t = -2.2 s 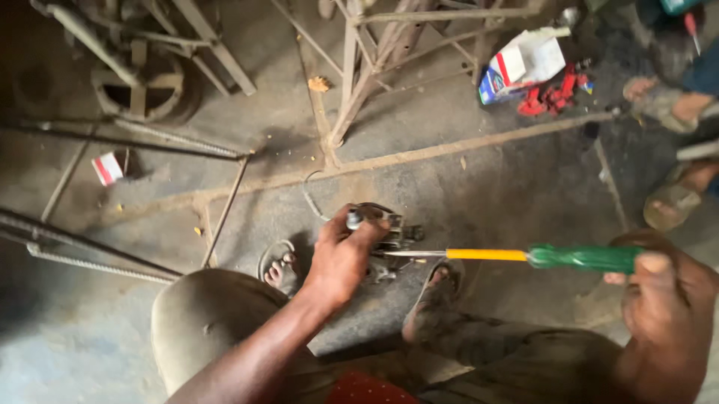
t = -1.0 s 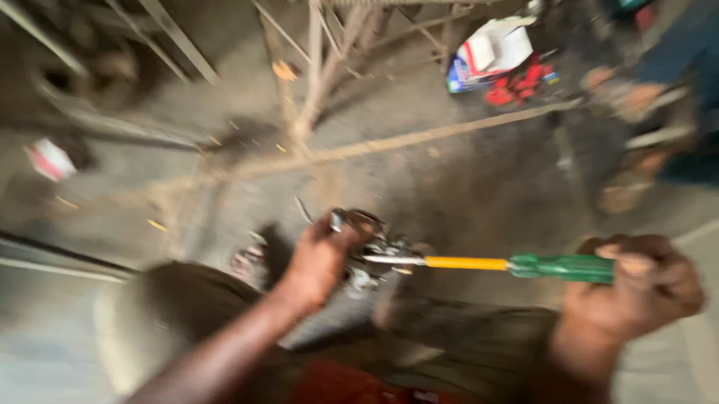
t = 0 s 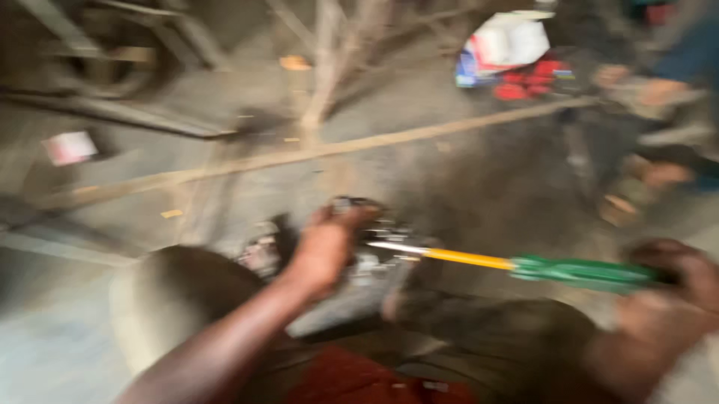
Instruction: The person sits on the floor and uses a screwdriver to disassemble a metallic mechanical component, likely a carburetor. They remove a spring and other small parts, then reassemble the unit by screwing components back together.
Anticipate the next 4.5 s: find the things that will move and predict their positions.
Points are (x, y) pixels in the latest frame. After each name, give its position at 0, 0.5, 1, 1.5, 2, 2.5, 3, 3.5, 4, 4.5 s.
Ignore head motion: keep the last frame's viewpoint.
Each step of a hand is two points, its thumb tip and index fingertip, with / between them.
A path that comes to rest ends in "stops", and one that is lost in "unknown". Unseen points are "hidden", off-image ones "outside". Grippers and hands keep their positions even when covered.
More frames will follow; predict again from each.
metal carburetor: (371, 240) (397, 256) (391, 249) (365, 237) (334, 237) (328, 232) (337, 233) (333, 204) (308, 189) (245, 155)
green and yellow screwdriver: (511, 265) (534, 271) (528, 267) (503, 259) (462, 264) (434, 287) (416, 307) (436, 269) (419, 223) (401, 249)
left hand: (355, 232)/(376, 213) (388, 228)/(392, 227) (382, 227)/(390, 226) (363, 217)/(367, 212) (330, 215)/(337, 214) (326, 217)/(332, 213) (338, 226)/(336, 220) (335, 200)/(329, 184) (284, 158)/(298, 164) (191, 149)/(227, 135)
right hand: (659, 267)/(631, 266) (628, 252)/(615, 229) (599, 282)/(594, 264) (567, 282)/(579, 244) (518, 278)/(520, 267) (478, 317)/(471, 282) (447, 326)/(441, 299) (479, 291)/(461, 267) (431, 241)/(439, 228) (395, 267)/(405, 264)

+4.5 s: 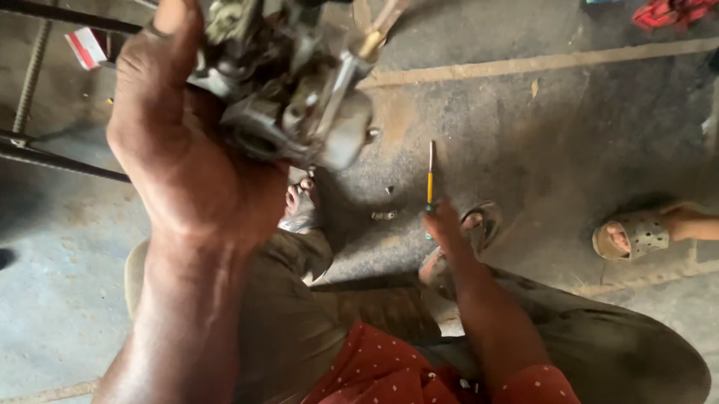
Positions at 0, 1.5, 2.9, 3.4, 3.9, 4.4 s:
metal carburetor: (286, 79) (523, 198) (499, 196) (489, 198) (491, 194) (486, 179)
green and yellow screwdriver: (430, 191) (460, 268) stops
small bent metal lever: (384, 215) (691, 268) (582, 277) (555, 269) (542, 267) (523, 276)
left hand: (181, 53)/(253, 28) (462, 228)/(503, 145) (542, 234)/(479, 138) (534, 230)/(464, 142) (536, 228)/(470, 146) (509, 214)/(470, 137)
right hand: (421, 211)/(431, 209) (684, 213)/(661, 187) (532, 285)/(565, 247) (516, 282)/(546, 244) (510, 273)/(532, 227) (487, 291)/(546, 220)

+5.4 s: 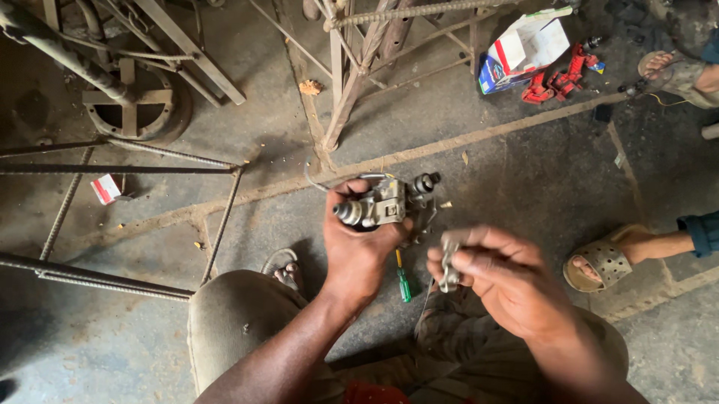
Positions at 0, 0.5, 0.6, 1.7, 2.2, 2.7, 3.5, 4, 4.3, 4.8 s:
metal carburetor: (385, 206) (416, 265) (425, 279) (428, 309) (426, 314) (428, 314) (433, 315) (442, 300) (435, 287) (338, 163)
small bent metal lever: (449, 264) (448, 288) (470, 292) (457, 291) (449, 296) (450, 294) (450, 302) (447, 275) (436, 259) (377, 209)
left hand: (406, 222)/(368, 191) (436, 265)/(407, 234) (448, 276)/(434, 250) (448, 260)/(443, 267) (446, 266)/(444, 268) (445, 265)/(445, 266) (426, 291)/(433, 262) (427, 300)/(436, 256) (416, 285)/(435, 241) (297, 188)/(324, 142)
right hand: (468, 255)/(449, 238) (477, 290)/(463, 276) (472, 302)/(458, 277) (458, 306)/(450, 276) (451, 311)/(448, 285) (454, 311)/(451, 283) (452, 322)/(457, 280) (550, 316)/(517, 188) (610, 234)/(528, 167) (427, 231)/(426, 212)

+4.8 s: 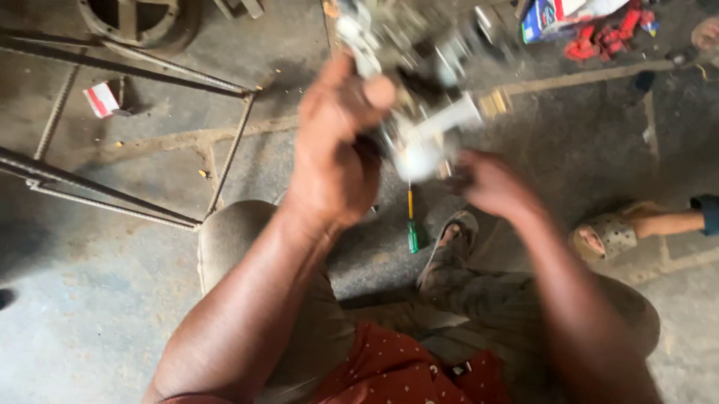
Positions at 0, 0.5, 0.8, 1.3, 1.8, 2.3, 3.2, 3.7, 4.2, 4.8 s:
metal carburetor: (421, 84) (382, 85) (398, 96) (440, 119) (510, 173) (510, 163) (484, 158) (476, 167) (477, 172) (476, 174)
small bent metal lever: (435, 151) (370, 69) (392, 87) (437, 106) (495, 182) (499, 182) (486, 175) (478, 181) (481, 184) (482, 185)
small screw: hidden hidden hidden hidden hidden (525, 201) (503, 197) (500, 202) (498, 205) (497, 207)
left hand: (375, 107)/(401, 58) (370, 120)/(371, 69) (395, 129)/(389, 80) (435, 141)/(433, 90) (483, 198)/(507, 128) (486, 190)/(507, 128) (467, 176)/(479, 132) (462, 181)/(472, 140) (463, 183)/(472, 143) (460, 185)/(472, 149)
right hand: (452, 188)/(453, 168) (365, 236)/(369, 229) (366, 213)/(370, 209) (501, 82)/(500, 78) (538, 223)/(557, 205) (524, 224)/(539, 201) (507, 215)/(517, 192) (502, 216)/(516, 193) (503, 217)/(509, 200) (500, 221)/(511, 204)

